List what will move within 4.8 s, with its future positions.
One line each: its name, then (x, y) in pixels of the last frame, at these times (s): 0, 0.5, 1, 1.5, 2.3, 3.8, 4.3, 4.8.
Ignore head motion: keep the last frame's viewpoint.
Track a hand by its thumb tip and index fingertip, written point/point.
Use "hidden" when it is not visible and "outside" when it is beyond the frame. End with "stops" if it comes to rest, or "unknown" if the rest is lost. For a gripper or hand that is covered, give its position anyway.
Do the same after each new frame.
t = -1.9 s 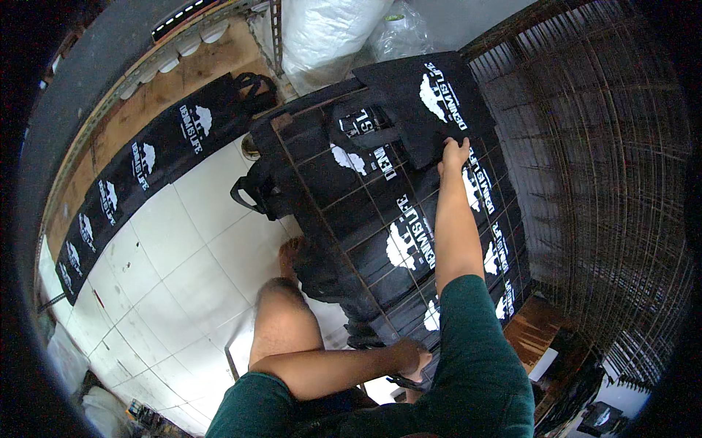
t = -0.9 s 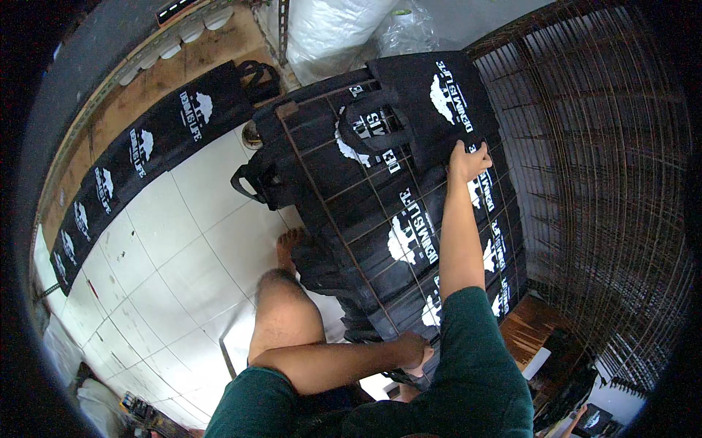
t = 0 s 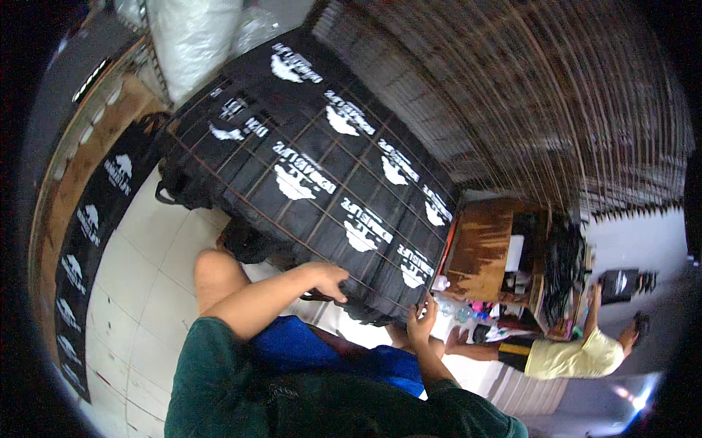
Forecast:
black tote bag with white print: hidden hidden hidden hidden (578, 286) (209, 122) (217, 135) (219, 136)
left hand: (343, 304)/(342, 282) (366, 374)/(376, 348) (346, 353)/(335, 342) (338, 347)/(330, 337) (338, 348)/(326, 337) (368, 348)/(390, 338) (368, 342)/(382, 342) (374, 343)/(383, 345)
right hand: (412, 308)/(427, 292) (408, 330)/(424, 320) (417, 328)/(433, 320) (570, 332)/(567, 327) (589, 296)/(591, 297) (240, 143)/(272, 120) (248, 157)/(276, 140) (252, 155)/(278, 140)

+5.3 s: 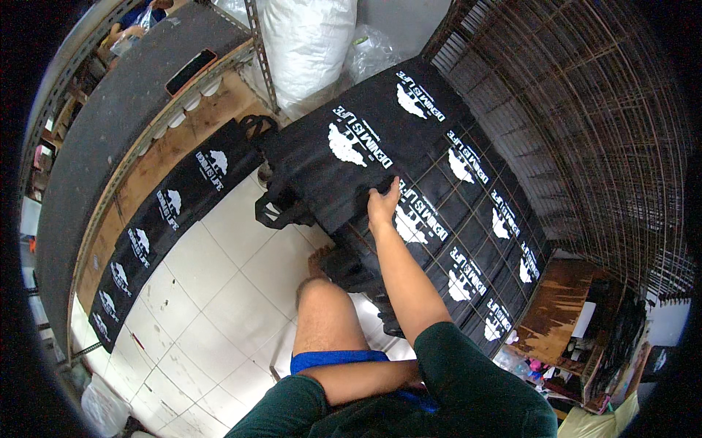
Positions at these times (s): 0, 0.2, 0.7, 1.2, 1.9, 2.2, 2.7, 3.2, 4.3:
black tote bag with white print: hidden hidden hidden hidden hidden hidden (621, 350) hidden (532, 336)
left hand: (457, 399)/(462, 402) (454, 397)/(459, 399) (452, 391)/(456, 392) (451, 404)/(456, 406) (426, 389)/(428, 371) (415, 377)/(411, 356) (422, 378)/(416, 362) (482, 429)/(474, 425) (459, 400)/(503, 380)
right hand: (373, 191)/(400, 178) (373, 193)/(396, 180) (375, 195)/(398, 182) (323, 232)/(328, 204) (424, 280)/(443, 252) (609, 381)/(609, 375) (609, 380)/(609, 377) unknown

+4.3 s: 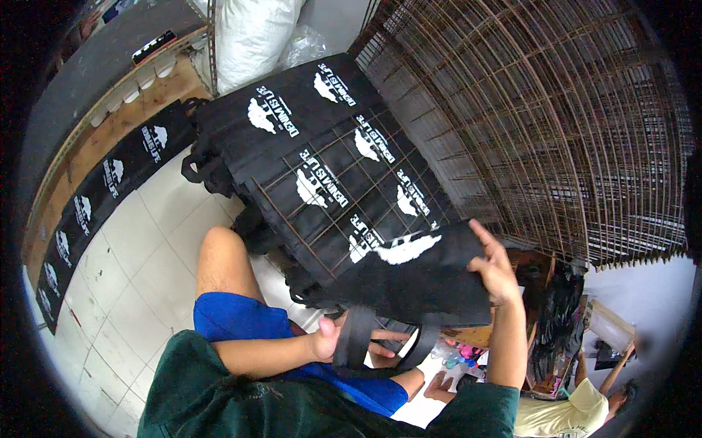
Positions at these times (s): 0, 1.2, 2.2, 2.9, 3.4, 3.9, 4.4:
black tote bag with white print: (411, 268) (357, 149) stops
left hand: (329, 324)/(389, 320) (335, 163)/(325, 146) (300, 171)/(307, 135) (282, 208)/(278, 164) (323, 340)/(334, 299) (306, 336)/(311, 312) (308, 332)/(311, 305)
right hand: (470, 268)/(473, 224) (381, 181)/(399, 171) (386, 177)/(404, 172) (401, 292)/(420, 285) (388, 296)/(408, 288) (386, 326)/(406, 318) (381, 328)/(398, 320)

